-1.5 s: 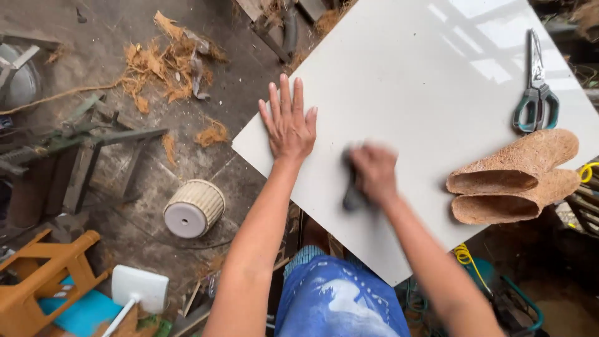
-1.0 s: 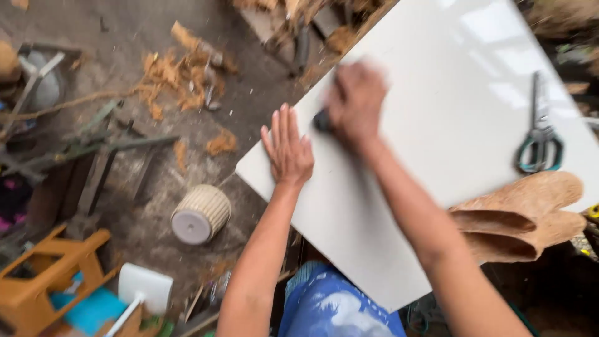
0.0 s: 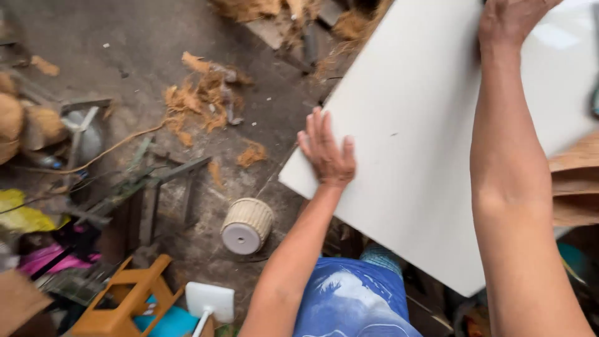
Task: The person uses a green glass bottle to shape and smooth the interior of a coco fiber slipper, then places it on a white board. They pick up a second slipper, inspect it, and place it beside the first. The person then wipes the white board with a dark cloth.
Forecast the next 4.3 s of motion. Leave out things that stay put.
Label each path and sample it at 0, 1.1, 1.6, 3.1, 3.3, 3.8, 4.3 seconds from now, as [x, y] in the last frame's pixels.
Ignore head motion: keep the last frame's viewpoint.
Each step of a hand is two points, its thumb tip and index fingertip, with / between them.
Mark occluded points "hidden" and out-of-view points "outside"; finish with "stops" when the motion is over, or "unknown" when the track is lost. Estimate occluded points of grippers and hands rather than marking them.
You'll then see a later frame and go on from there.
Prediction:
dark cloth: hidden [410, 223] [459, 169] [424, 185] [535, 126] [365, 98] outside
left hand: [350, 139]/[327, 114] [303, 161]/[299, 122] [370, 155]/[366, 125] [348, 154]/[339, 124] [386, 165]/[375, 128] [377, 164]/[367, 128] [383, 157]/[374, 119]

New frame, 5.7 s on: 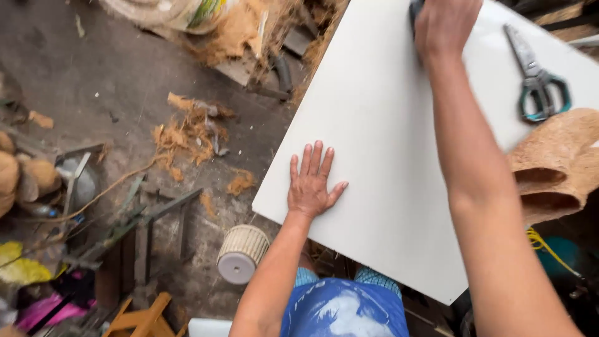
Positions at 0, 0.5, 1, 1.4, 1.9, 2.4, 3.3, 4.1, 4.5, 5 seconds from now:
dark cloth: hidden hidden [344, 246] [370, 253] [405, 261] [429, 215] [475, 218] outside [597, 159] [514, 63]
pair of coco fiber slippers: [556, 167] [556, 167] [556, 167] [550, 156] [383, 138] [342, 127] stops
teal-handled scissors: [535, 79] [535, 79] [535, 79] [535, 79] [535, 79] [535, 79] [440, 102] [430, 106] stops
left hand: [347, 180]/[332, 148] [347, 183]/[333, 149] [346, 180]/[324, 150] [532, 227]/[547, 205] [389, 182]/[391, 175] [398, 231]/[402, 214] [460, 154]/[478, 130] [458, 210]/[466, 178] stops

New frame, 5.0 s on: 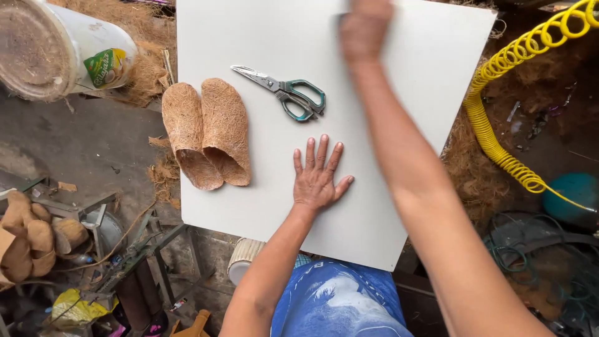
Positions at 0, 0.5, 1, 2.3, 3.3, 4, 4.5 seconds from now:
dark cloth: [344, 23] [440, 21] [394, 28] [353, 213] [330, 238] [307, 194] [323, 225]
left hand: [351, 178]/[339, 146] [351, 178]/[338, 145] [350, 180]/[337, 148] [354, 181]/[340, 145] [325, 174]/[320, 152] [284, 255]/[278, 219] [284, 216]/[280, 190]
right hand: [359, 13]/[358, 13] [435, 19]/[448, 11] [398, 30]/[393, 20] [278, 36]/[288, 5] [318, 261]/[316, 246] [312, 266]/[299, 263] [333, 245]/[325, 241]

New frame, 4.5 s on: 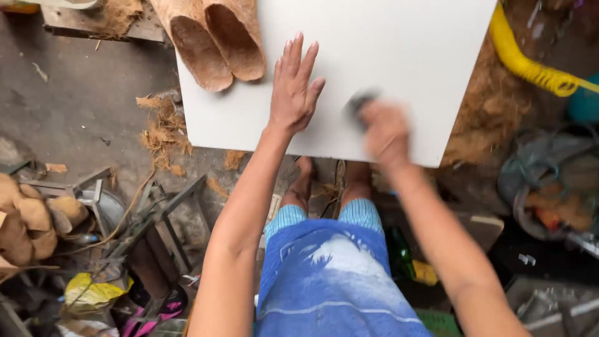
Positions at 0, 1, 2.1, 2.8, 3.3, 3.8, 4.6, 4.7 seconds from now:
dark cloth: [361, 108] [453, 140] [292, 168] [392, 110] outside outside [163, 44] [166, 178]
pair of coco fiber slippers: [211, 37] [211, 37] [211, 37] outside [65, 58] outside outside outside
left hand: [322, 82]/[314, 47] [335, 100]/[329, 64] [207, 121]/[187, 107] [240, 28]/[206, 20] [70, 90]/[55, 80] outside outside outside
right hand: [377, 126]/[367, 123] [442, 160]/[455, 146] [294, 185]/[280, 162] [389, 127]/[399, 99] [366, 14]/outside outside [163, 48]/[154, 43] [166, 161]/[148, 156]

